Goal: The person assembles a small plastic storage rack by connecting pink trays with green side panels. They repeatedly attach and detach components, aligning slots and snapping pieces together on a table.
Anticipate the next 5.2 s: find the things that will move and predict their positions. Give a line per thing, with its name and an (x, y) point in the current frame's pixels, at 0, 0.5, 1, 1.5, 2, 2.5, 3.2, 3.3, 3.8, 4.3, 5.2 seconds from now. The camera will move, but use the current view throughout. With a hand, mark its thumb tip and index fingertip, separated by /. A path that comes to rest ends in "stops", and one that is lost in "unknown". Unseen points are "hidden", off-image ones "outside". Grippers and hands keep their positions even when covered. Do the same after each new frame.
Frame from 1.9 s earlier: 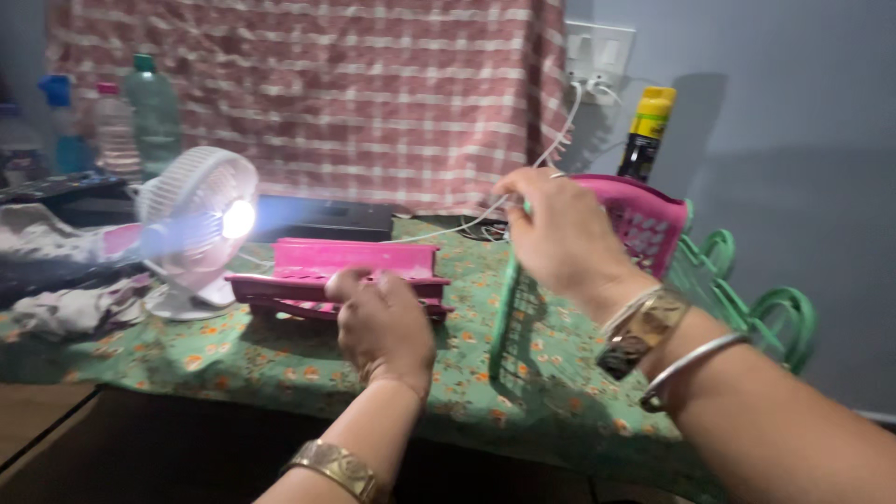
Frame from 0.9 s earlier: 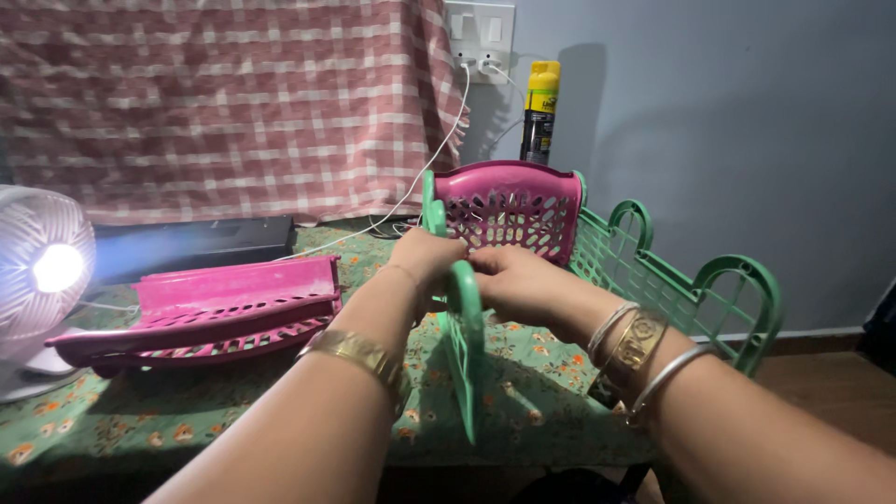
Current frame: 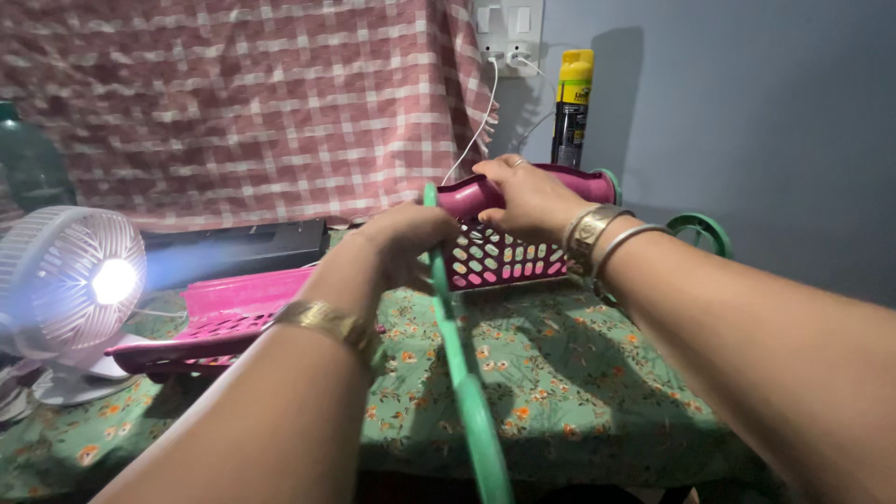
green plastic side panel: (455, 350) (420, 373) (438, 383) (427, 391) (426, 394) (434, 398) (446, 393) (446, 393) (454, 384) (427, 383) (436, 381)
green plastic side panel: (686, 252) (713, 353) stops
pink perforated plastic tray: (521, 231) (513, 257) (529, 257) (526, 262) (527, 262) (527, 262) (533, 259) (533, 259) (541, 255) (536, 254) (531, 263)
left hand: (454, 245)/(454, 237) (430, 255)/(427, 238) (439, 237)/(438, 230) (431, 224)/(429, 214) (429, 230)/(424, 211) (439, 229)/(416, 210) (421, 212)/(416, 212) (421, 213)/(415, 209) (425, 223)/(397, 210) (412, 208)/(421, 233) (420, 281)/(450, 288)
right hand: (484, 220)/(477, 170) (444, 225)/(466, 204) (438, 244)/(432, 204) (434, 236)/(440, 220) (431, 235)/(440, 217) (431, 242)/(437, 218) (435, 226)/(441, 219) (435, 226)/(443, 219) (430, 230)/(444, 219) (420, 250)/(443, 203) (461, 327)/(463, 310)

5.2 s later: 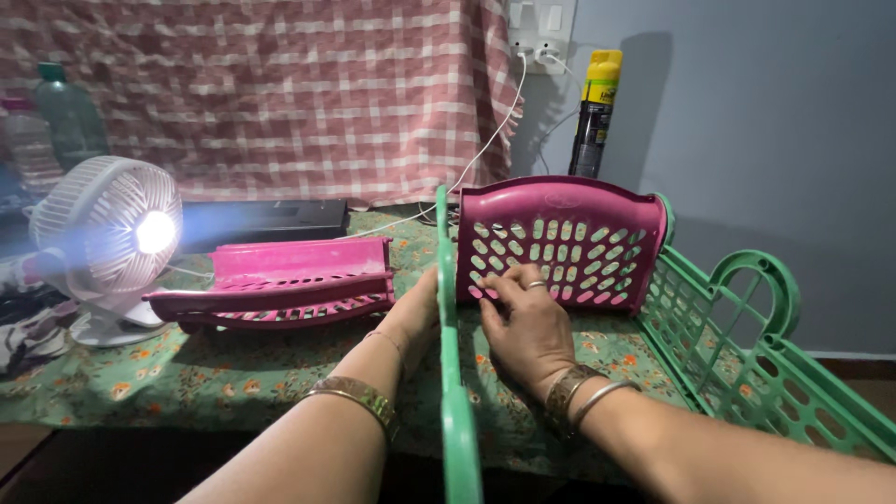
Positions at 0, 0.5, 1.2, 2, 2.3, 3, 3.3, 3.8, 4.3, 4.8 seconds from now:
green plastic side panel: (451, 357) (451, 349) (465, 342) (441, 347) (445, 343) (457, 351) (443, 340) (429, 341) (443, 339) (434, 342)
left hand: (443, 258)/(471, 268) (463, 308)/(457, 311) (453, 226)/(482, 273) (456, 246)/(461, 265) (460, 245)/(469, 266) (467, 251)/(467, 250) (465, 255)/(468, 251) (459, 249)/(459, 245) (471, 244)/(474, 224) (457, 246)/(449, 208)
right hand: (482, 304)/(485, 288) (471, 317)/(483, 289) (469, 318)/(486, 286) (479, 307)/(487, 284) (471, 315)/(464, 275) (471, 323)/(470, 326) (467, 319)/(466, 319) (463, 296)/(470, 319) (486, 274)/(484, 245) (473, 225)/(488, 198)

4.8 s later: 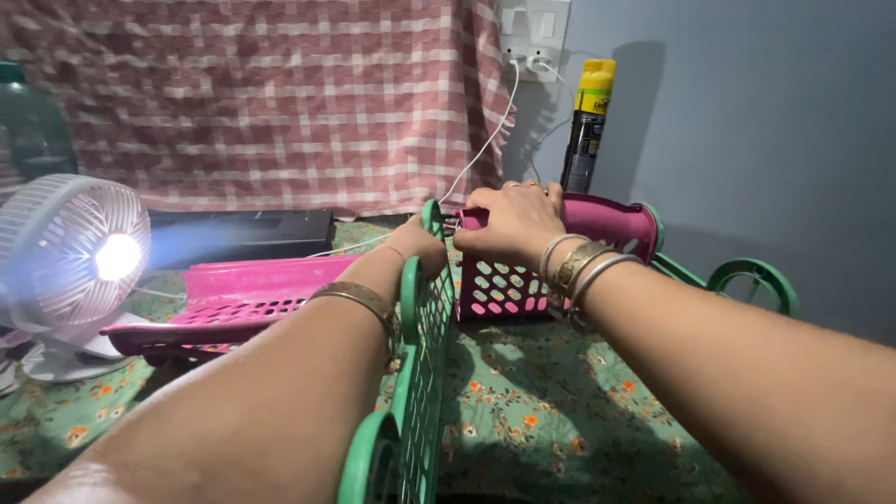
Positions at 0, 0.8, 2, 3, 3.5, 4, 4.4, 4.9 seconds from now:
green plastic side panel: (419, 364) (417, 353) (323, 321) (323, 321) (323, 321) (323, 321) (323, 321) (393, 275)
green plastic side panel: (721, 301) (721, 301) (669, 347) (632, 405) (639, 408) (642, 398) (657, 394) (724, 360)
pink perforated plastic tray: (549, 255) (549, 256) (487, 236) (467, 259) (462, 258) (467, 253) (470, 250) (501, 158)
left hand: (441, 261)/(432, 223) (440, 263)/(436, 219) (532, 254)/(523, 247) (560, 249)/(537, 201) (544, 232)/(524, 199) (568, 253)/(528, 193) (583, 267)/(551, 211) (642, 160)/(615, 97)
right hand: (456, 243)/(471, 214) (464, 253)/(463, 220) (621, 241)/(629, 250) (556, 239)/(550, 250) (553, 239)/(549, 247) (564, 233)/(565, 237) (581, 214)/(585, 223) (652, 103)/(642, 106)

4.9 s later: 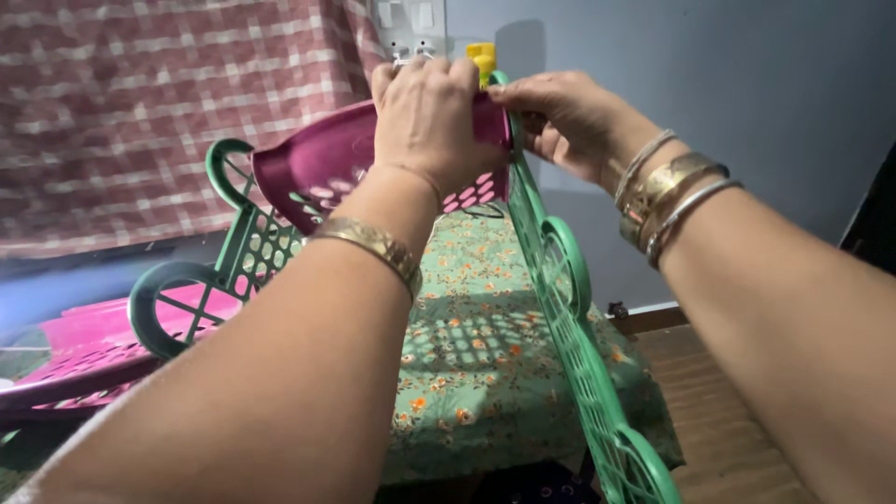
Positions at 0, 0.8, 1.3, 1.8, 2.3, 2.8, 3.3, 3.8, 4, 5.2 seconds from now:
green plastic side panel: (196, 308) (165, 428) (116, 437) (112, 437) (88, 435) (103, 406) (109, 414) (135, 409) (131, 417) (200, 379)
green plastic side panel: (567, 329) (569, 344) (555, 349) (562, 356) (571, 363) (624, 338) (552, 316) (508, 332) (549, 339) (526, 423)
pink perforated plastic tray: (381, 161) (376, 276) (368, 279) (375, 278) (378, 273) (373, 274) (350, 236) (369, 226) (370, 229) (376, 271)
left hand: (503, 147)/(466, 90) (535, 275)/(480, 241) (522, 304)/(478, 274) (528, 305)/(479, 266) (530, 311)/(482, 269) (494, 302)/(438, 231) (447, 205)/(413, 116) (401, 223)/(410, 137) (404, 227)/(392, 136) (387, 259)/(348, 188)
right hand: (498, 92)/(493, 95) (496, 249)/(471, 194) (509, 275)/(479, 218) (518, 273)/(483, 220) (547, 249)/(506, 215) (607, 178)/(548, 142) (507, 93)/(500, 122) (500, 184)/(508, 196) (504, 167)/(505, 198) (439, 255)/(410, 191)

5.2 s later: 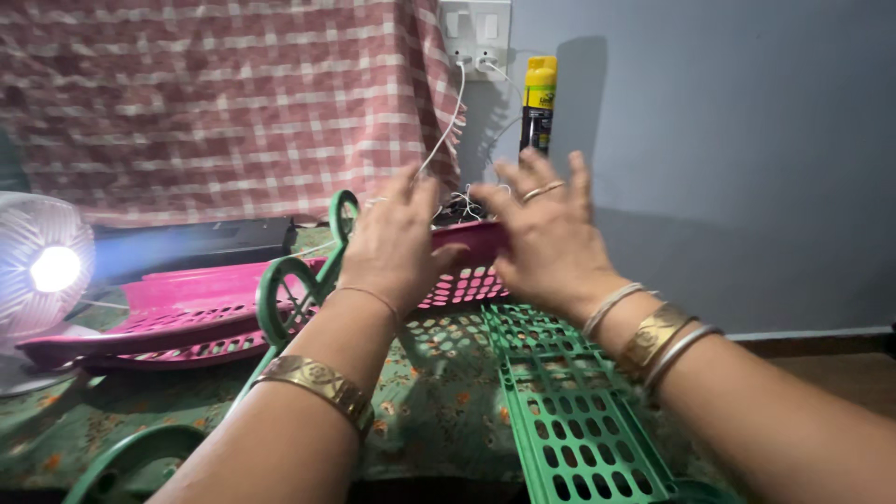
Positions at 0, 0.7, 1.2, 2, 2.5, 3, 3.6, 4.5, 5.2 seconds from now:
green plastic side panel: (287, 343) (342, 345) (374, 338) (394, 332) (352, 328) (326, 352) (357, 421) (372, 329) (498, 384)
pink perforated plastic tray: (448, 266) (443, 306) (478, 335) (478, 327) (499, 347) (477, 356) (507, 360) (530, 266) (419, 257)
left hand: (455, 255)/(426, 184) (383, 254)/(368, 267) (357, 201)/(387, 237) (393, 238)/(395, 269) (348, 217)/(385, 250) (357, 240)/(387, 266) (437, 375)/(359, 313) (350, 198)/(366, 219) (387, 286)/(385, 295)
right hand: (505, 258)/(486, 192) (451, 357)/(461, 339) (401, 260)/(411, 256) (395, 269)/(393, 268) (425, 270)/(410, 259) (376, 298)/(370, 267) (462, 335)/(487, 302) (604, 263)/(600, 258) (486, 257)/(475, 259)

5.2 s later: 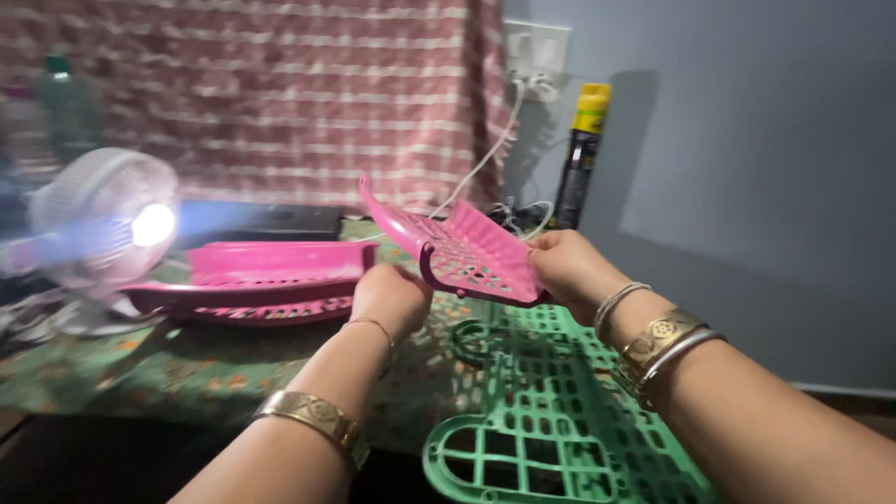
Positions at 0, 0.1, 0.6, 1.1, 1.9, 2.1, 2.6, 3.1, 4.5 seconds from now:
green plastic side panel: (539, 399) (539, 399) (539, 399) (539, 399) (539, 399) (531, 375) (471, 335) (556, 352) (530, 318)
green plastic side panel: (637, 427) (637, 427) (637, 427) (637, 427) (637, 427) (637, 427) (622, 420) (657, 419) (560, 342)
pink perforated plastic tray: (462, 255) (422, 249) (288, 228) (272, 273) (245, 267) stops
left hand: (426, 279)/(421, 289) (378, 267)/(374, 274) (265, 262)/(193, 228) (268, 317)/(221, 270) (420, 308)/(407, 304) (498, 367)/(461, 400) (451, 352)/(421, 361) (580, 259)/(553, 317) (517, 332)/(485, 327)
right hand: (523, 262)/(511, 263) (489, 250)/(484, 258) (382, 201)/(376, 205) (361, 225)/(351, 220) (573, 317)/(573, 312) (584, 354)/(589, 360) (608, 381)/(656, 372) (613, 316)/(623, 352) (559, 334)/(568, 303)

